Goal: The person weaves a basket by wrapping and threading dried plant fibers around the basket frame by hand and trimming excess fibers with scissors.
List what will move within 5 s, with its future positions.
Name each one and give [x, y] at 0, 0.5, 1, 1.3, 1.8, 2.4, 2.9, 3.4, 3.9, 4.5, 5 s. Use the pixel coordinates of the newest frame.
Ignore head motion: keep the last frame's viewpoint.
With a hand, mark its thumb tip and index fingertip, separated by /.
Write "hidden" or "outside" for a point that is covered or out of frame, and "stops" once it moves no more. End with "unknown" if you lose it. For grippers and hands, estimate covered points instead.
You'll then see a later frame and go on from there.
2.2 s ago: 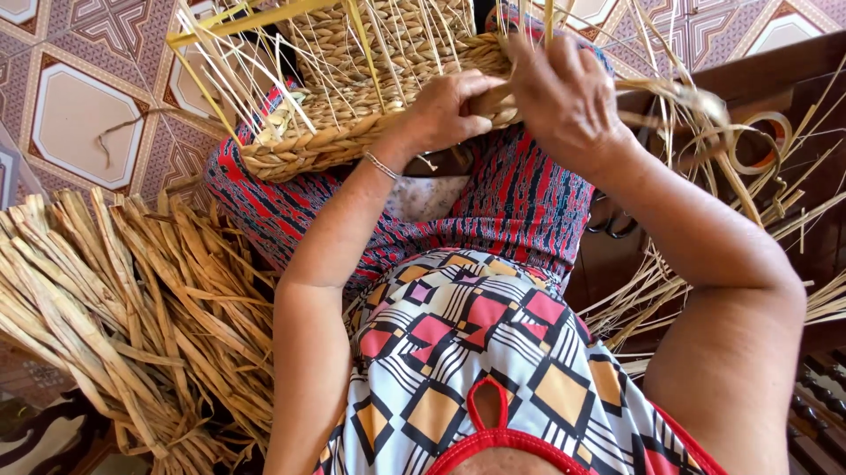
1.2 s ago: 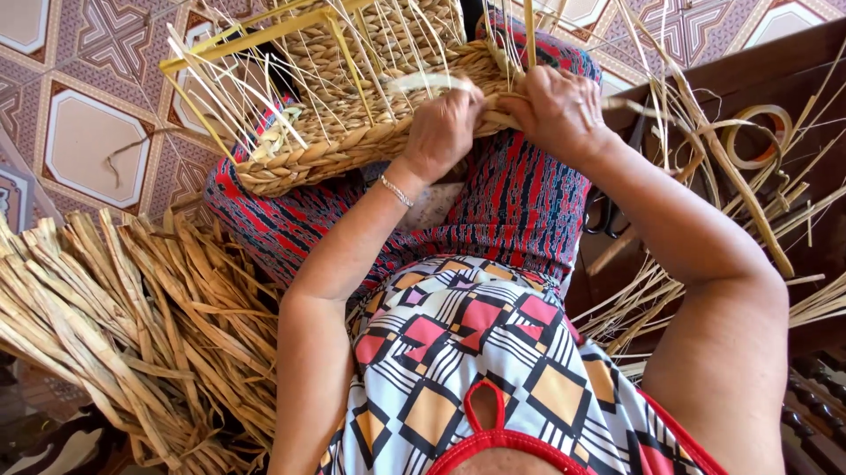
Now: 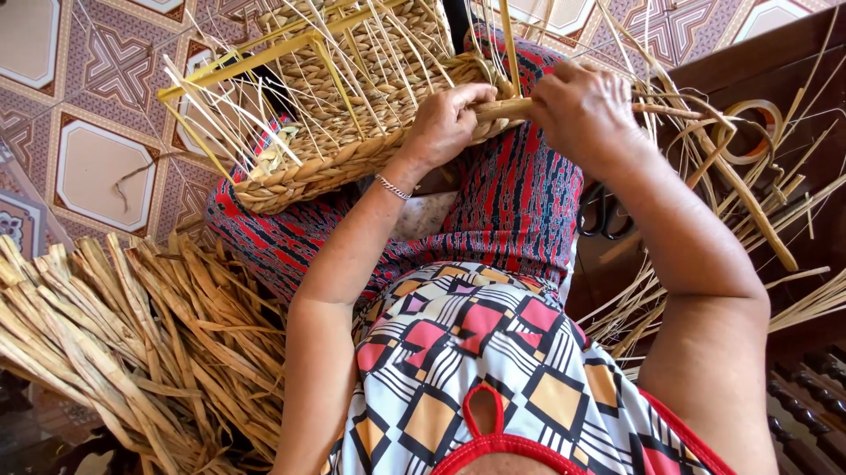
woven basket on yellow frame: [350, 99] [343, 99] [354, 88] [377, 72] [391, 67] [371, 61] [369, 57] [369, 55] [368, 53] [370, 64] [381, 70]
thick tan dried stalk: [743, 191] [743, 191] [743, 191] [743, 191] [743, 191] [743, 191] outside outside stops
left hand: [471, 107]/[492, 96] [498, 94]/[493, 94] [496, 98]/[490, 96] [504, 86]/[496, 87] [495, 63]/[490, 69] [496, 73]/[489, 72] [498, 75]/[490, 73] [493, 66]/[487, 62] [496, 68]/[489, 65] [482, 62]/[477, 59] [475, 62]/[468, 59]
right hand: [524, 107]/[546, 107] [520, 75]/[527, 83] [516, 88]/[530, 72] [523, 81]/[552, 82] [537, 83]/[558, 85] [680, 46]/[686, 47] [787, 52]/[777, 53] [730, 98]/[727, 95] [642, 59]/[654, 65] [820, 179]/[818, 180] [755, 258]/[782, 258]

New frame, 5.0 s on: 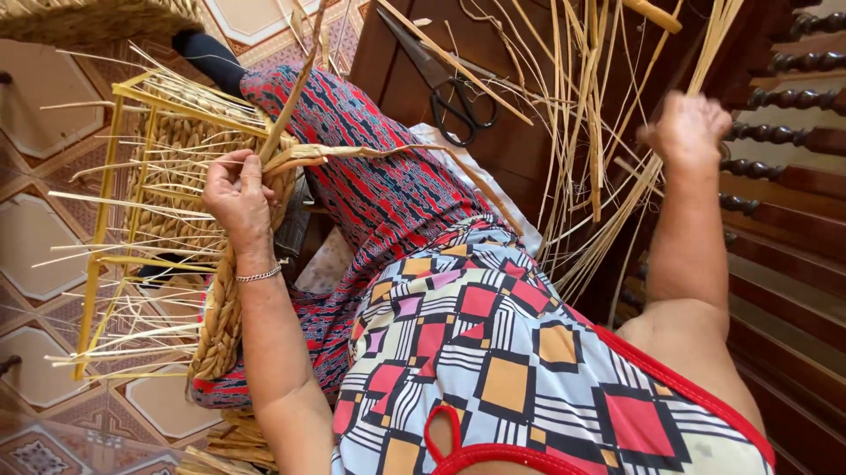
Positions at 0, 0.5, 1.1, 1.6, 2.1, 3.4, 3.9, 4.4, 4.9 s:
woven basket on yellow frame: [185, 211] [176, 216] [171, 217] [168, 212] [161, 223] [177, 223] stops
thin pale fiber strip: hidden hidden [547, 42] [580, 33] hidden [254, 179] [294, 160] [330, 126] [340, 145]
left hand: [253, 155]/[249, 155] [252, 159]/[248, 158] [247, 157]/[242, 156] [242, 153]/[240, 153] [247, 160]/[235, 154] [320, 202]/[326, 192] [320, 197]/[324, 190] [351, 166]/[355, 158] [338, 137]/[342, 134]
right hand: [646, 130]/[669, 114] [531, 11]/[533, 6] [534, 71]/[529, 70] [585, 9]/[587, 3] outside [339, 202]/[340, 194] [445, 107]/[449, 104] [432, 170]/[435, 164] [570, 86]/[564, 85]

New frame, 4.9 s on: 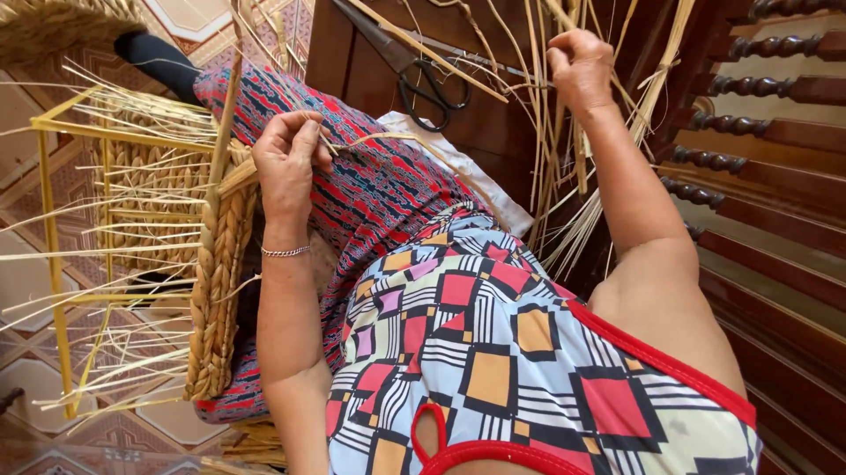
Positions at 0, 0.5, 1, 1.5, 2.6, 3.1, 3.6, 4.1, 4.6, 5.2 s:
black-handled scissors: [410, 66] [410, 66] [410, 66] [410, 66] [410, 66] [435, 95] [353, 209] [241, 221] [324, 192] [566, 53]
thin pale fiber strip: [317, 129] [319, 115] [353, 127] [417, 118] [373, 95] [341, 119] [302, 142] [294, 197] [327, 178] [302, 150]
thin pale fiber strip: hidden [491, 50] [490, 7] [384, 71] [386, 79] [356, 88] [308, 121] [270, 183] [314, 168] [302, 128]
left hand: [313, 120]/[318, 117] [321, 115]/[326, 112] [347, 116]/[352, 111] [417, 141]/[422, 140] [375, 158]/[386, 157] [338, 183]/[349, 172] [296, 195]/[311, 182] [284, 253]/[296, 243] [309, 237]/[322, 229] [303, 220]/[313, 210]
right hand: [556, 49]/[550, 48] [537, 68]/[541, 69] [604, 4]/[607, 5] [448, 110]/[453, 108] [523, 43]/[521, 47] [474, 119]/[481, 84] [511, 169]/[425, 181] [424, 162]/[357, 161] [459, 169]/[411, 153] [650, 58]/[582, 57]

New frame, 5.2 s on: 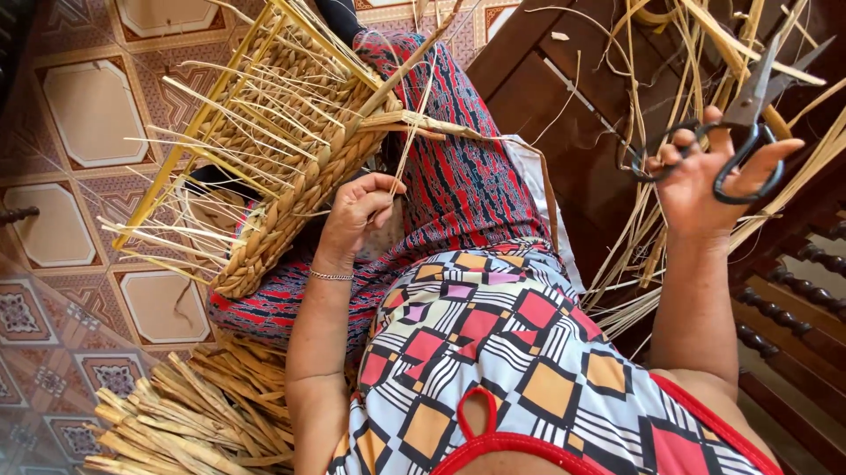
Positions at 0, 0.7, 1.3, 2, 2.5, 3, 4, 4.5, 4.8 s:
woven basket on yellow frame: [271, 139] [271, 139] [271, 139] [271, 139] [271, 139] [271, 139] [271, 139] [274, 162] [274, 164]
black-handled scissors: [740, 121] [566, 188] [720, 191] [539, 147] [507, 169] [459, 161] [641, 116] [607, 132] [607, 132]
thin pale fiber strip: [412, 132] [445, 165] [436, 144] [433, 152] [379, 153] [388, 165] [323, 118] [334, 114] hidden
thin pale fiber strip: [420, 112] [455, 149] [452, 112] [441, 124] [366, 144] [377, 150] hidden hidden hidden
left hand: [388, 196]/[400, 190] [415, 206]/[430, 202] [405, 195]/[419, 188] [403, 201]/[410, 188] [358, 211]/[370, 200] [361, 233]/[374, 223] [362, 131]/[366, 133] [390, 108]/[389, 106] [388, 105]/[389, 106]
right hand: [788, 153]/[711, 131] [567, 217]/[579, 168] [684, 248]/[735, 188] [534, 195]/[548, 119] [568, 179]/[509, 167] [525, 156]/[450, 172] [640, 148]/[671, 109] [551, 109]/[555, 100] [426, 146]/[422, 121]

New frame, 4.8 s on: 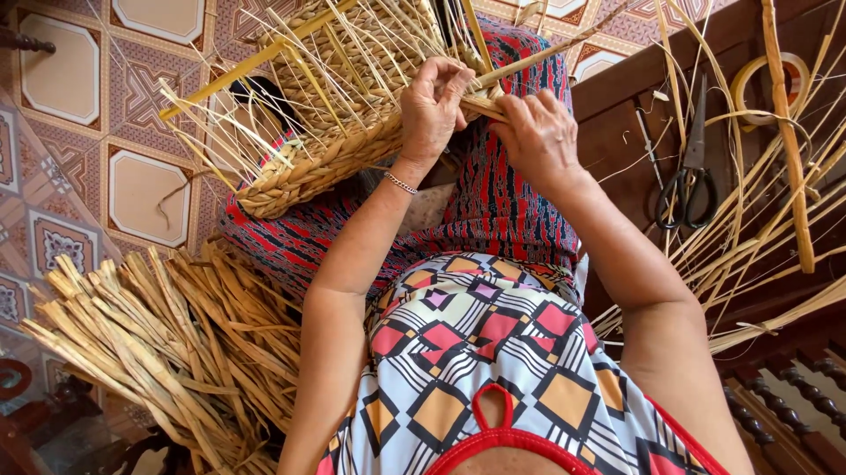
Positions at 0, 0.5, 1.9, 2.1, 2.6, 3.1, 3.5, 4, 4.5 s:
woven basket on yellow frame: [344, 99] [345, 101] [351, 100] [344, 101] [348, 100] [335, 99] [331, 101] [268, 111] [185, 189]
left hand: [467, 72]/[465, 73] [463, 70]/[462, 75] [495, 84]/[487, 84] [465, 75]/[464, 77] [474, 82]/[476, 93] [497, 67]/[480, 86] [480, 45]/[470, 65] [246, 153]/[249, 178] [213, 197]/[199, 187]
right hand: [492, 127]/[500, 100] [511, 140]/[486, 123] [507, 45]/[520, 38] [496, 68]/[499, 67] [485, 50]/[478, 33] [547, 39]/[538, 37] [637, 18]/[612, 25] [496, 25]/[488, 44] [447, 143]/[448, 166]

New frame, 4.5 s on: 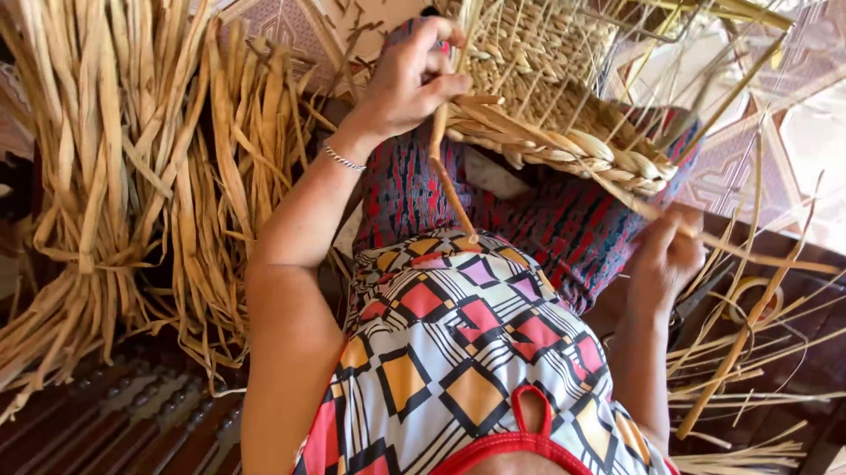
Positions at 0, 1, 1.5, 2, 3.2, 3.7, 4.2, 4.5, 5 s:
woven basket on yellow frame: [562, 79] [578, 101] [595, 105] [578, 110] [526, 100] [516, 91] [539, 98] [575, 105] [586, 104]
long flat dried fiber strand: hidden hidden hidden hidden [281, 117] [348, 122] [565, 136] [577, 148] [603, 168]
left hand: [468, 81]/[455, 60] [495, 129]/[495, 119] [513, 122]/[510, 108] [514, 142]/[509, 130] [286, 131]/[281, 137] [332, 150]/[327, 145] [461, 151]/[462, 144] [506, 123]/[504, 102] [507, 143]/[509, 122]
right hand: [666, 214]/[639, 227] [506, 159]/[509, 152] [529, 147]/[536, 134] [547, 136]/[568, 147] [564, 174]/[576, 190] [541, 160]/[562, 163] [648, 125]/[610, 120] [660, 135]/[644, 130] [561, 130]/[571, 132]

